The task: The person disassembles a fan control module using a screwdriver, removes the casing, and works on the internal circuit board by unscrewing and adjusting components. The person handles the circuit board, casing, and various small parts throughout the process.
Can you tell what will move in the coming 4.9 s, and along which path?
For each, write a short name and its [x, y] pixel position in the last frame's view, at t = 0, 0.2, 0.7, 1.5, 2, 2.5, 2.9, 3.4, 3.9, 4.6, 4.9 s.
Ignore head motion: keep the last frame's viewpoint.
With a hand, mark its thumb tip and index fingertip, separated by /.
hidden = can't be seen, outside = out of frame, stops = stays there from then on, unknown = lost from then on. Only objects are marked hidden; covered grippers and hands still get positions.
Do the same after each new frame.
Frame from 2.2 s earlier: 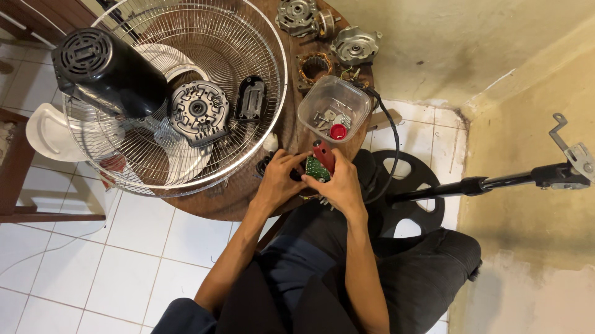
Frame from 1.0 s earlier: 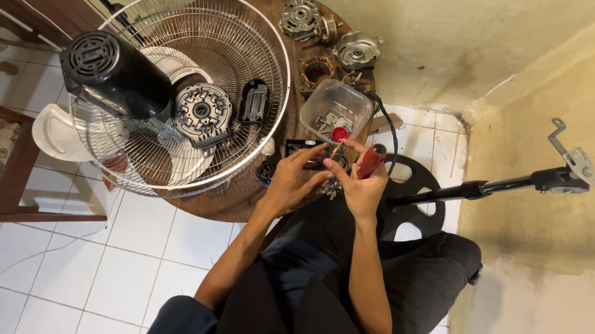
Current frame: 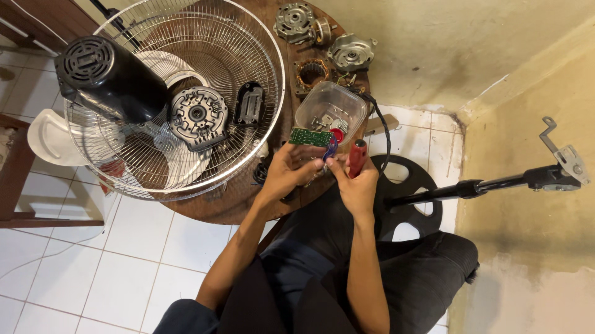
red-handled screwdriver: [357, 161] [355, 161] [343, 161] [344, 169] [335, 169] [336, 166] [329, 169] [276, 145] [283, 155] [355, 137] [384, 131]
green circuit board with wires: [311, 137] [310, 141] [301, 143] [299, 148] [310, 158] [308, 155] [306, 151] [306, 151] [306, 151] [309, 146] [311, 143]
left hand: [318, 164]/[316, 146] [317, 185]/[309, 154] [315, 184]/[283, 145] [318, 182]/[303, 145] [300, 165]/[308, 148] [300, 167]/[305, 147] [313, 169]/[313, 149] [243, 141]/[246, 124] [276, 157]/[267, 140] [311, 144]/[315, 124] [330, 157]/[335, 141]
right hand: [331, 160]/[344, 164] [330, 158]/[339, 159] [325, 161]/[330, 158] [331, 164]/[341, 160] [325, 169]/[336, 163] [327, 167]/[336, 160] [326, 176]/[326, 154] [332, 168]/[329, 157] [325, 164]/[324, 155] [353, 148]/[354, 143] [357, 145]/[359, 138]

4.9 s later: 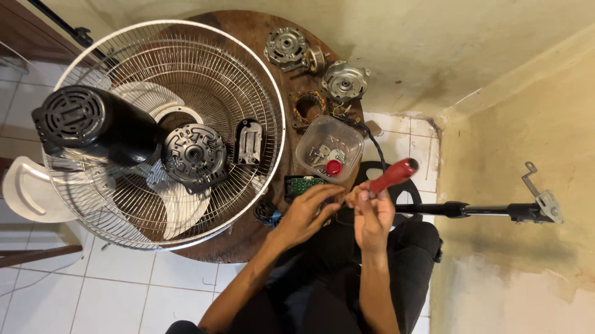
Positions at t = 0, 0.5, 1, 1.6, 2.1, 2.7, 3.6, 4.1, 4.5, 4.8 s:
red-handled screwdriver: [386, 180] [403, 207] [410, 218] [401, 229] [415, 233] [369, 161] [339, 187] stops
green circuit board with wires: [305, 186] [305, 186] [305, 186] [305, 186] [305, 186] [305, 186] [317, 190] stops
black module casing: [301, 188] [301, 188] [301, 188] [301, 188] [301, 188] [301, 188] [311, 192] stops
left hand: [338, 207]/[340, 191] [332, 194]/[334, 187] [316, 183]/[315, 174] [313, 177]/[317, 172] [329, 180]/[329, 174] [305, 162]/[305, 144] [301, 187]/[297, 178] [303, 186]/[301, 178] [306, 189]/[304, 177] [308, 200]/[302, 178]
right hand: [361, 194]/[363, 186] [404, 207]/[400, 197] [416, 221]/[421, 210] [412, 236]/[401, 221] [387, 213]/[374, 213] [356, 167]/[360, 170] [328, 198]/[334, 193] [333, 195]/[341, 191] stops

